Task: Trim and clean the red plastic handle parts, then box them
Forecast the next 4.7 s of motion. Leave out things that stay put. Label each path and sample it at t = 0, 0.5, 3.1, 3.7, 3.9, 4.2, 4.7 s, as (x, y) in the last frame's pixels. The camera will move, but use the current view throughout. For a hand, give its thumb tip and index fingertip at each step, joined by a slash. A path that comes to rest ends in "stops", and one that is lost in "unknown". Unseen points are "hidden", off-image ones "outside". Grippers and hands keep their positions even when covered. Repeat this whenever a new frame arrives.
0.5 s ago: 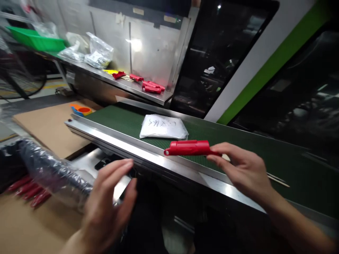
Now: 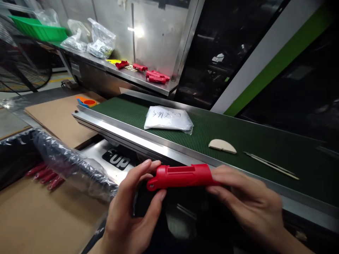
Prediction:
red plastic handle: (183, 176) (174, 185) (165, 207) (167, 202) (180, 207) (204, 212) hidden
small clear plastic bag: hidden hidden (189, 185) (197, 201) (201, 209) (204, 233) (208, 222)
left hand: (157, 193)/(146, 164) (149, 193)/(142, 172) (187, 205)/(174, 194) (182, 196)/(175, 190) (188, 209)/(184, 189) (189, 216)/(190, 191) (194, 200)/(188, 204)
right hand: (212, 190)/(209, 183) (206, 185)/(192, 188) (190, 204)/(185, 212) (214, 209)/(212, 217) (210, 219)/(208, 209) (230, 227)/(226, 223) unknown

